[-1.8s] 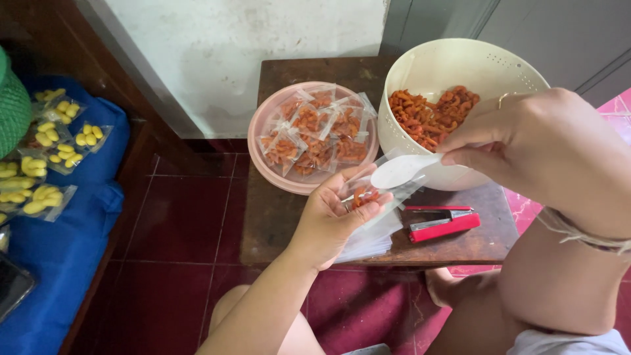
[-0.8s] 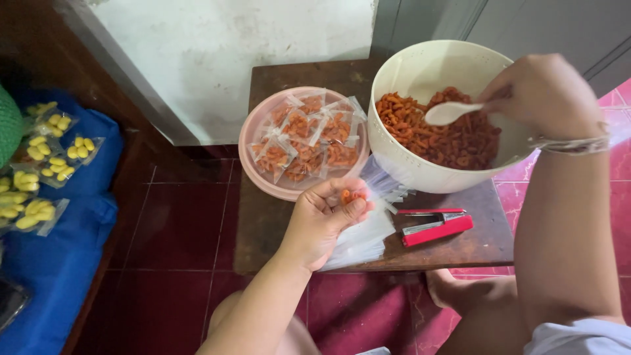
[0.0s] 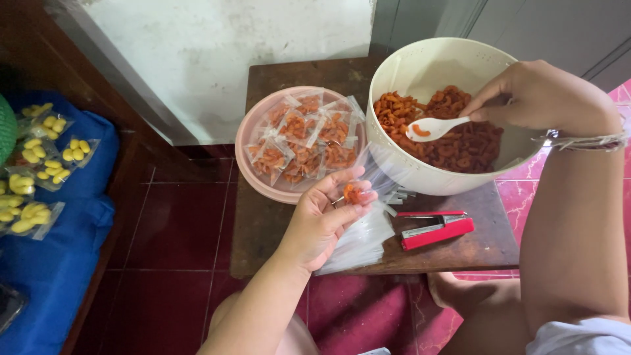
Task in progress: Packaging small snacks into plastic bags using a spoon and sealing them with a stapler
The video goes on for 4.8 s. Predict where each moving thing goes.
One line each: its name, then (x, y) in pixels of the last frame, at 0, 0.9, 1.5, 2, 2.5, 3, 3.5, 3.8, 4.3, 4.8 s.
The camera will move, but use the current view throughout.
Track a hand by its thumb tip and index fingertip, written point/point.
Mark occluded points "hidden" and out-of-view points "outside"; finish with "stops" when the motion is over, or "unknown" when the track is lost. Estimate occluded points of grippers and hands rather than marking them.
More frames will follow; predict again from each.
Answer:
white plastic spoon: (440, 127) (453, 99) (438, 117) (428, 130) (450, 108) (445, 148) (407, 185) (417, 188) (393, 183) (396, 189)
small clear plastic snack bag: (370, 181) (368, 182) (368, 183) (368, 183) (369, 183) (379, 192) (380, 199) (382, 199) (378, 195) (376, 196)
left hand: (365, 209)/(361, 172) (363, 213)/(357, 172) (364, 213)/(358, 175) (362, 213)/(359, 174) (366, 211)/(357, 171) (375, 222)/(371, 181) (375, 226)/(377, 183) (376, 225)/(374, 180) (375, 222)/(371, 179) (369, 219)/(371, 181)
right hand: (485, 114)/(464, 118) (501, 94)/(485, 94) (476, 107)/(464, 109) (460, 121)/(445, 123) (499, 100)/(480, 100) (491, 137)/(472, 131) (446, 168)/(431, 173) (463, 165)/(442, 171) (432, 164)/(424, 173) (437, 167)/(426, 174)

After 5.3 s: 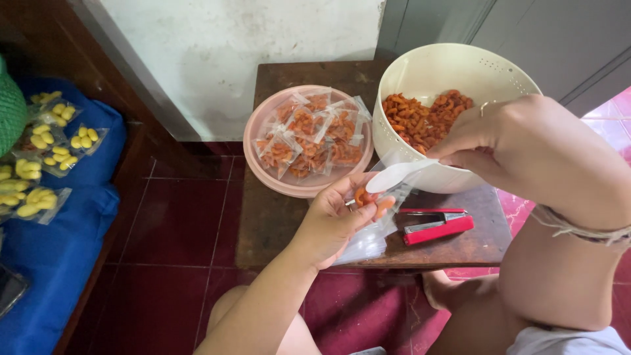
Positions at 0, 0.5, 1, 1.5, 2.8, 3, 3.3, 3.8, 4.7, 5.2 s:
white plastic spoon: (403, 172) (468, 110) (444, 118) (438, 98) (443, 125) (444, 115) (447, 110) (450, 103) (411, 112) (469, 109)
left hand: (376, 206)/(380, 177) (369, 204)/(369, 170) (374, 202)/(375, 168) (373, 203)/(373, 168) (367, 201)/(368, 167) stops
right hand: (453, 151)/(440, 160) (513, 103)/(495, 103) (490, 114)/(467, 112) (476, 100)/(452, 93) (475, 118)/(452, 124) (489, 110)/(459, 111) (498, 108)/(465, 105) (496, 104)/(469, 99) (456, 108)/(425, 112) (525, 104)/(492, 111)

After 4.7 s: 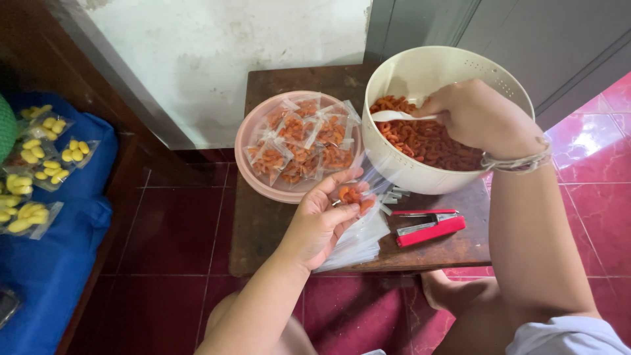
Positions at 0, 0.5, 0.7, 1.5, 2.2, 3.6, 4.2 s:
white plastic spoon: (399, 115) (456, 110) (459, 110) (429, 121) (443, 111) (400, 165) (402, 167)
right hand: (442, 111)/(412, 115) (510, 104)/(479, 112) (515, 106)/(480, 111) (477, 117)/(442, 121) (503, 107)/(466, 107) (450, 149)/(417, 155) (458, 142)/(417, 152)

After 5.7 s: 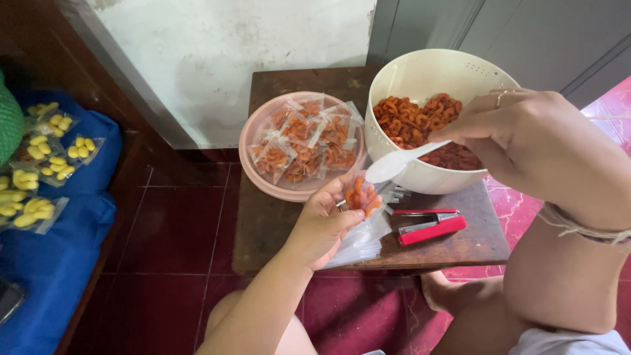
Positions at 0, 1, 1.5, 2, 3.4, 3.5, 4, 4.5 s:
white plastic spoon: (406, 158) (401, 160) (402, 169) (455, 105) (446, 101) (448, 97) (453, 88) (454, 97)
small clear plastic snack bag: (370, 190) (370, 190) (371, 186) (369, 184) (367, 175) stops
left hand: (364, 215)/(365, 179) (363, 209)/(364, 182) (364, 195)/(365, 180) (360, 192)/(363, 177) (364, 204)/(360, 165) (362, 204)/(358, 166) (363, 204)/(360, 166) (373, 208)/(363, 167)
right hand: (470, 132)/(429, 142) (455, 136)/(422, 146) (458, 142)/(422, 151) (513, 93)/(483, 96) (497, 95)/(475, 93) (497, 92)/(475, 89) (503, 88)/(481, 84) (519, 90)/(488, 97)

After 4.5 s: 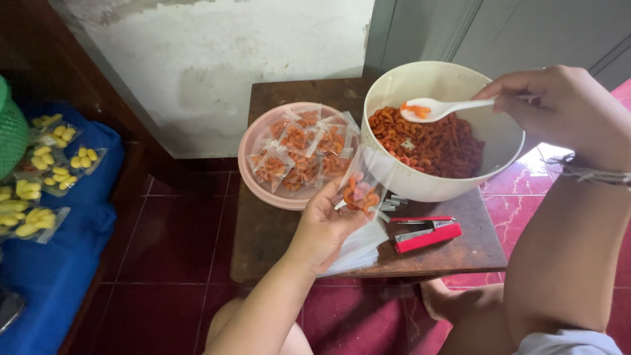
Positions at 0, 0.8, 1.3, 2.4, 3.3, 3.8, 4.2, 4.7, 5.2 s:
white plastic spoon: (447, 108) (411, 159) (411, 160) (411, 161) (458, 118) (462, 147) stops
small clear plastic snack bag: (367, 184) (372, 191) (371, 192) (373, 193) (372, 188) (371, 191) (374, 199) (375, 214) (377, 215)
left hand: (369, 216)/(360, 176) (374, 222)/(366, 180) (372, 220)/(368, 181) (375, 222)/(371, 182) (373, 220)/(366, 182) (367, 199)/(367, 187) (368, 209)/(367, 195) (381, 214)/(370, 201) (375, 213)/(368, 210)
right hand: (508, 102)/(479, 108) (461, 135)/(435, 142) (478, 136)/(440, 140) (472, 135)/(439, 140) (519, 104)/(494, 102) (494, 119)/(485, 102) (387, 207)/(390, 151) (373, 210)/(374, 207) (381, 204)/(377, 204)

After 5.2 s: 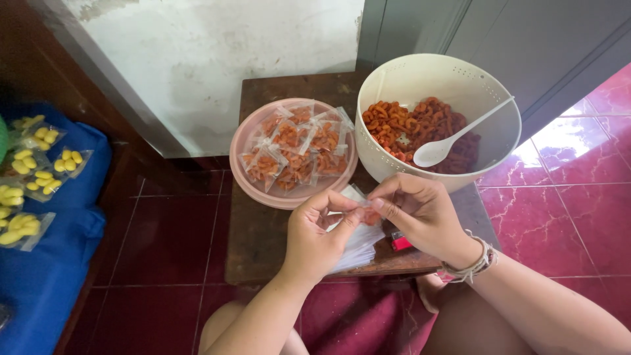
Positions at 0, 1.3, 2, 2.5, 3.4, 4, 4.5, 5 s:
small clear plastic snack bag: (370, 213) (366, 214) (368, 229) (380, 234) (370, 231) (369, 225) stops
left hand: (367, 210)/(360, 207) (359, 204)/(353, 202) (352, 196)/(346, 194) (355, 199)/(355, 191) (360, 208)/(355, 201) (363, 210)/(360, 202) (364, 209)/(362, 204) (367, 213)/(363, 206)
right hand: (373, 201)/(369, 201) (376, 200)/(374, 198) (374, 208)/(370, 198) (381, 199)/(382, 187) (379, 208)/(378, 208) (378, 208)/(374, 202) (374, 212)/(370, 208) (369, 217)/(365, 209)

